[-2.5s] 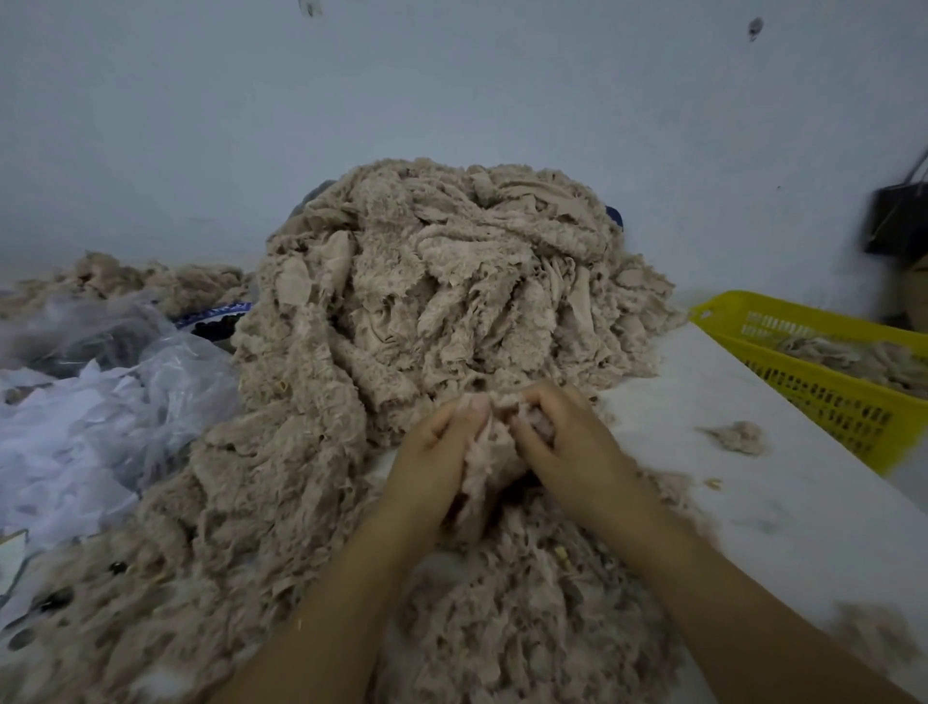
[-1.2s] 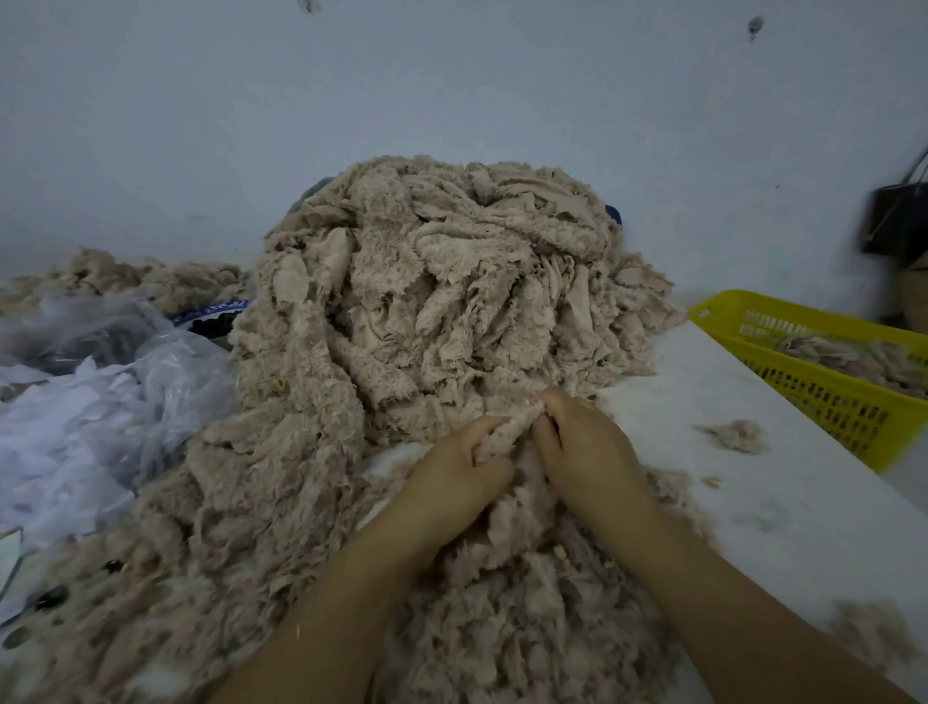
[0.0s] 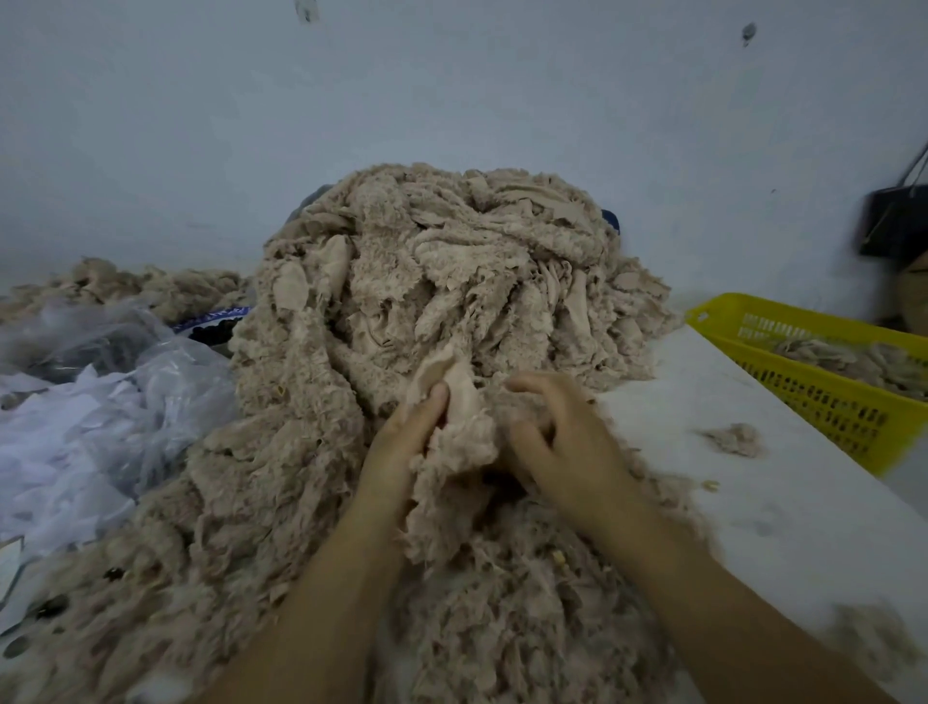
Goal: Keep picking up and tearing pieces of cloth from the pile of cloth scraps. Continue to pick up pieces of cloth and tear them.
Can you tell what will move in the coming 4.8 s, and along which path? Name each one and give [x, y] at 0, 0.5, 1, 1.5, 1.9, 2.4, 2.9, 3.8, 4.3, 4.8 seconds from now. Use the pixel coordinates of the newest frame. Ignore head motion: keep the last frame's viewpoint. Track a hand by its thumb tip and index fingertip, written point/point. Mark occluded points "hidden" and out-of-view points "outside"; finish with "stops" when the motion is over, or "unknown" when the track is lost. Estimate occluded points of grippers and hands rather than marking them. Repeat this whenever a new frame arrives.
beige cloth scrap: [452, 450] [430, 445] [506, 447] [545, 430] [496, 455] [582, 396] [702, 370] stops
beige cloth scrap: hidden hidden hidden hidden hidden hidden [457, 475] [477, 446] [446, 457] [464, 455]
left hand: [449, 390]/[462, 376] [406, 398]/[436, 401] [503, 418]/[508, 434] [439, 389]/[446, 401] [466, 407]/[481, 389] [485, 424]/[480, 451] [468, 423]/[466, 450] [453, 411]/[479, 428] [445, 413]/[473, 425] [454, 395]/[479, 401]
right hand: [509, 408]/[500, 388] [519, 394]/[510, 430] [547, 392]/[526, 390] [670, 389]/[654, 359] [485, 427]/[486, 436] [625, 345]/[585, 362] [500, 424]/[491, 439] [539, 403]/[545, 435] [467, 474]/[479, 503] [516, 404]/[502, 408]

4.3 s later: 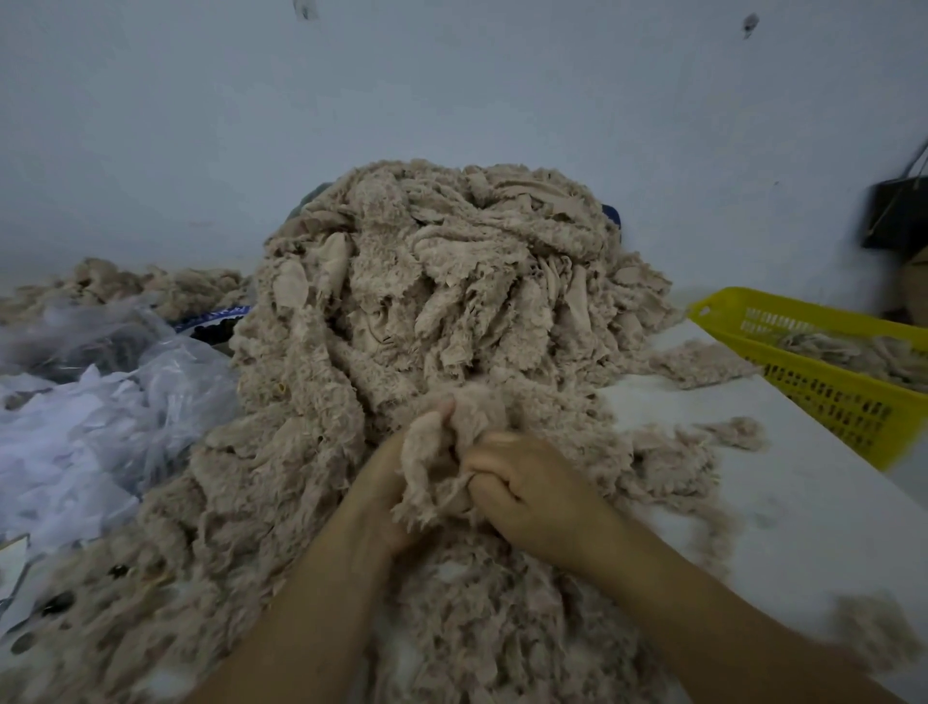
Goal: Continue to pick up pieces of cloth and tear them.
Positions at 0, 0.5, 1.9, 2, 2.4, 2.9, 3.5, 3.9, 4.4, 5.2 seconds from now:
beige cloth scrap: [447, 453] [464, 450] [463, 453] [466, 452] [451, 451] [489, 486] [459, 449] [440, 451] [438, 452] [491, 446]
left hand: [445, 409]/[473, 420] [454, 391]/[479, 396] [416, 386]/[439, 387] [419, 384]/[436, 381] [408, 384]/[426, 380] [506, 418]/[516, 401] [399, 376]/[431, 388] [404, 387]/[430, 394] [403, 387]/[426, 389] [466, 390]/[494, 406]
right hand: [467, 469]/[479, 498] [516, 399]/[502, 403] [525, 393]/[517, 436] [537, 383]/[530, 412] [539, 386]/[519, 428] [506, 403]/[521, 429] [597, 363]/[588, 406] [445, 466]/[462, 453] [454, 457]/[482, 486] [518, 380]/[515, 430]

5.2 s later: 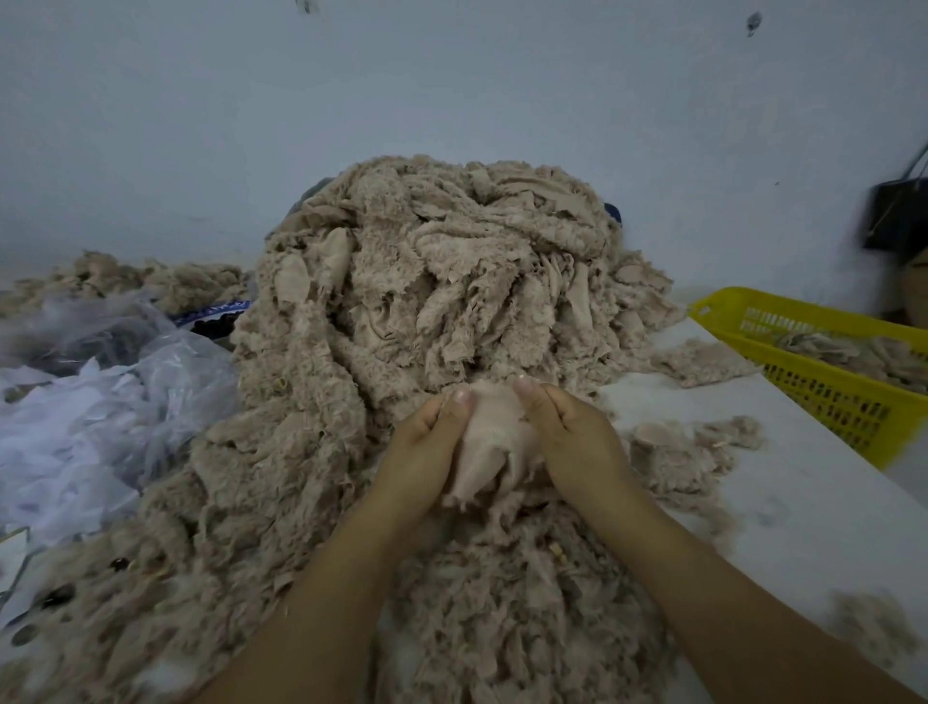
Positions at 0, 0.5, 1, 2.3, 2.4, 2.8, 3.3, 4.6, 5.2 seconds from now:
beige cloth scrap: [493, 443] [444, 393] [392, 391] [525, 425] [521, 415] [502, 419] [454, 397] [427, 441] [512, 426]
left hand: [468, 387]/[496, 403] [420, 384]/[449, 372] [357, 384]/[375, 365] [507, 446]/[509, 476] [498, 429]/[498, 457] [490, 415]/[503, 423] [374, 390]/[385, 377] [382, 376]/[414, 373] [362, 387]/[394, 378]
right hand: [520, 377]/[516, 428] [493, 415]/[497, 452] [490, 432]/[522, 462] [545, 389]/[557, 419] [546, 380]/[558, 412] [514, 404]/[521, 426] [537, 417]/[532, 414] [491, 464]/[503, 477] [650, 376]/[645, 357]

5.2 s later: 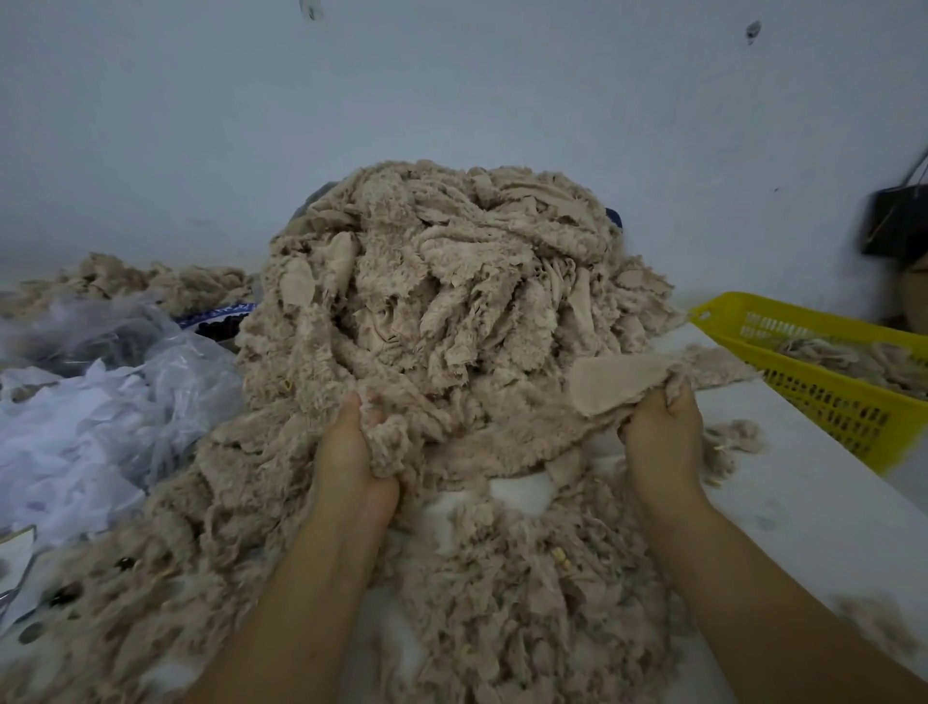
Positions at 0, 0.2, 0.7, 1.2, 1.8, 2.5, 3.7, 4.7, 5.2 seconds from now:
beige cloth scrap: [515, 428] [485, 432] [448, 441] [474, 452] [545, 417] [789, 376] hidden hidden hidden
beige cloth scrap: hidden hidden hidden hidden hidden [505, 424] [390, 399] [445, 411] [517, 445]
left hand: [366, 389]/[398, 380] [387, 392]/[408, 378] [435, 386]/[462, 382] [475, 388]/[513, 415] [460, 388]/[508, 390] [495, 411]/[503, 409] [364, 393]/[380, 386] [422, 395]/[448, 380] [513, 398]/[537, 390]
right hand: [651, 380]/[646, 362] [590, 380]/[578, 366] [478, 446]/[500, 462] [494, 442]/[480, 395] [545, 393]/[538, 398] [517, 400]/[505, 417] [579, 367]/[576, 446] [475, 436]/[477, 456] [511, 414]/[497, 410]

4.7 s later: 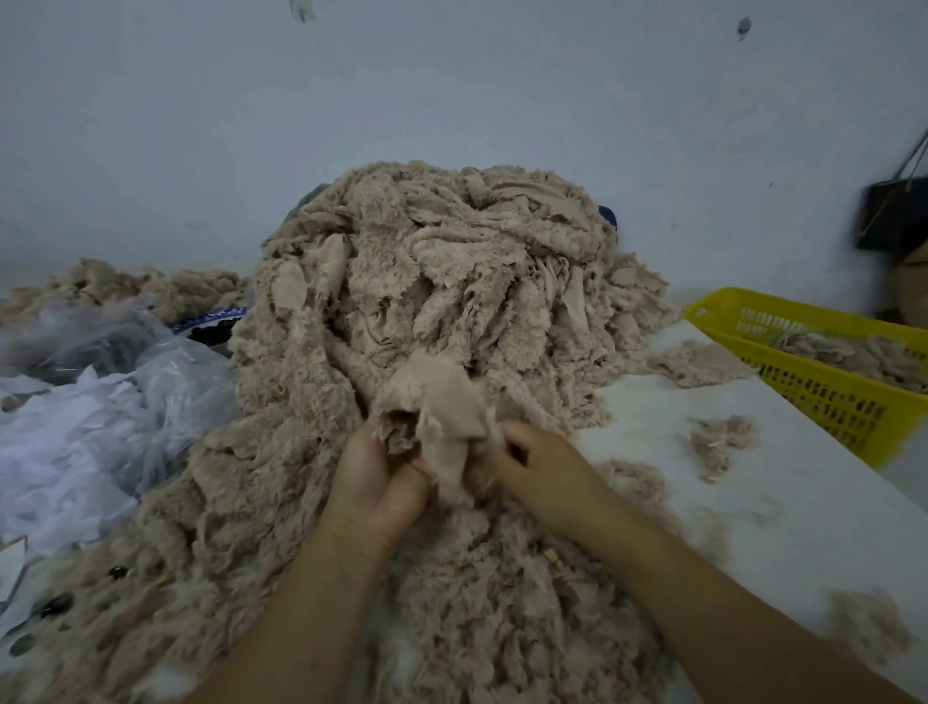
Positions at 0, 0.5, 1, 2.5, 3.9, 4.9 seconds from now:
beige cloth scrap: [438, 414] [511, 446] [727, 379] [720, 384] stops
beige cloth scrap: hidden hidden hidden [476, 464] [503, 444] [438, 403]
left hand: [415, 397]/[441, 382] [506, 399]/[531, 391] [455, 406]/[483, 411] [474, 409]/[487, 414] [470, 408]/[476, 443] [427, 389]/[433, 374]
right hand: [469, 437]/[471, 458] [505, 415]/[491, 411] [537, 411]/[542, 398] [481, 463]/[494, 490] [571, 401]/[588, 415] [504, 395]/[501, 414]

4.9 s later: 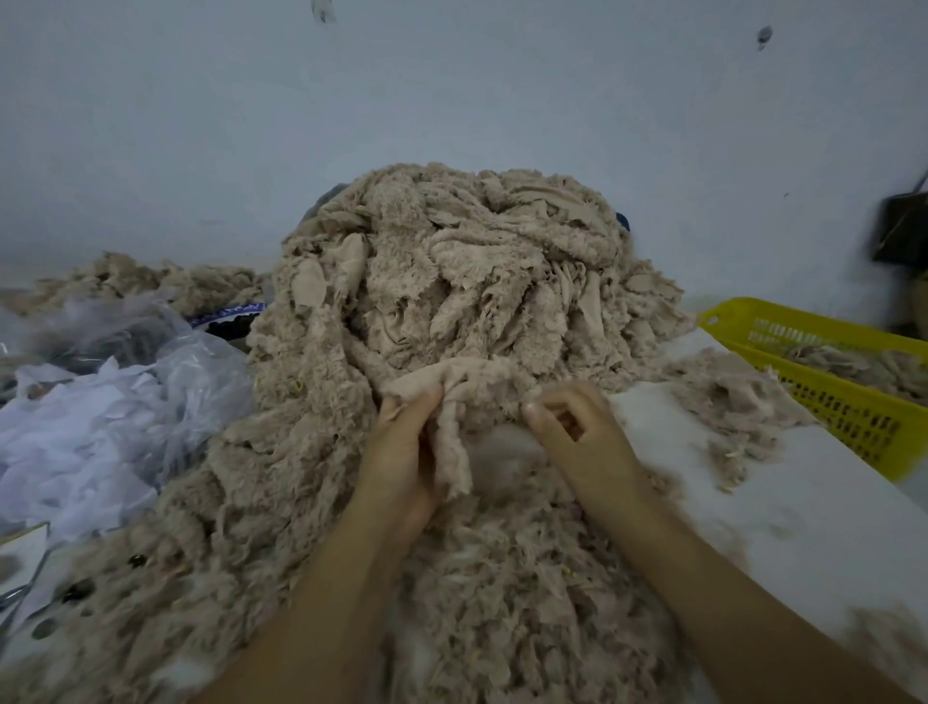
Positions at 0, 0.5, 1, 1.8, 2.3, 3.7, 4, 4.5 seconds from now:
beige cloth scrap: [457, 404] [512, 406] [534, 418] [582, 395] [513, 405] [755, 393] stops
beige cloth scrap: hidden hidden hidden hidden hidden [503, 468] [524, 443] [517, 417]
left hand: [446, 389]/[450, 375] [436, 387]/[483, 413] [546, 437]/[538, 425] [499, 426]/[497, 381] [498, 406]/[519, 406] [508, 426]/[525, 433] [511, 429]/[514, 422] [472, 401]/[480, 404]
right hand: [523, 398]/[520, 417] [565, 400]/[550, 398] [550, 405]/[562, 424] [608, 382]/[627, 361] [506, 423]/[502, 405] [508, 411]/[480, 423] [592, 386]/[589, 401] [615, 378]/[608, 394]

